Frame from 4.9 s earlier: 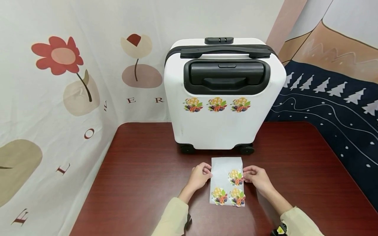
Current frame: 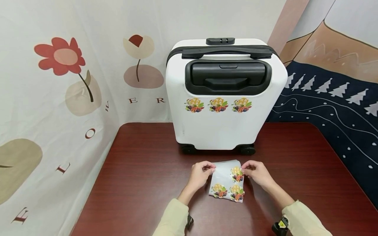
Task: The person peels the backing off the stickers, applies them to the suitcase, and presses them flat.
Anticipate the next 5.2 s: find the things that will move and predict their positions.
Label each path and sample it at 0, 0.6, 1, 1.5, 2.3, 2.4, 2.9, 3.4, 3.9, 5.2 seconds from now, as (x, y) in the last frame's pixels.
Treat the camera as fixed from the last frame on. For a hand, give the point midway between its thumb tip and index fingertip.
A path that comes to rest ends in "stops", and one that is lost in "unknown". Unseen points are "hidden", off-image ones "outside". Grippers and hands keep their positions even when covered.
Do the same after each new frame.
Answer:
colorful fruit sticker: (237, 174) (238, 173) (237, 171) (237, 171) (235, 170) (234, 170) (229, 170) (229, 171) (227, 169) (223, 167)
right hand: (237, 170) (238, 170) (238, 170) (239, 169) (236, 167) (235, 167) (230, 168) (229, 169) (228, 168) (225, 168)

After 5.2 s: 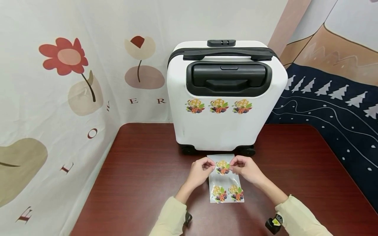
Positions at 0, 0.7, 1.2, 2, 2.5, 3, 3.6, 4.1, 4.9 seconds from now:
colorful fruit sticker: (223, 167) (217, 158) (212, 149) (203, 137) (198, 130) (197, 126) (195, 123) stops
left hand: (210, 167) (204, 158) (199, 149) (190, 136) (185, 129) (183, 126) (181, 124) stops
right hand: (225, 169) (220, 159) (214, 149) (206, 138) (201, 131) (199, 128) (197, 124) stops

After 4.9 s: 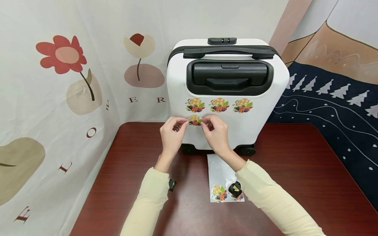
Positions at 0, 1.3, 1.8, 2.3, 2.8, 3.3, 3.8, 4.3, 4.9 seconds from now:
right hand: (197, 122) (196, 121) (196, 121) (196, 120) (196, 120) (198, 121) (198, 120) (188, 122) (191, 130)

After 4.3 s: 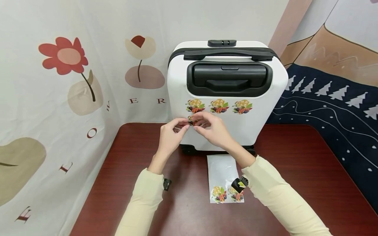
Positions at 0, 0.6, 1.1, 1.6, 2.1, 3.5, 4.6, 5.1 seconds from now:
right hand: (188, 122) (191, 130) (186, 123) (194, 132) (190, 123) (197, 125) (196, 123) (199, 124)

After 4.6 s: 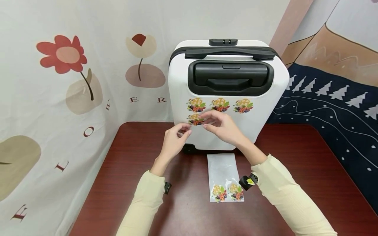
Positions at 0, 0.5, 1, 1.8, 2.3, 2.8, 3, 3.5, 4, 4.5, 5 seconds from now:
left hand: (186, 129) (186, 129) (185, 129) (187, 137) (190, 147) (193, 160) (195, 165) (200, 174) (203, 178) stops
right hand: (196, 122) (200, 123) (201, 122) (209, 130) (214, 138) (224, 156) (228, 161) (233, 169) (236, 172) stops

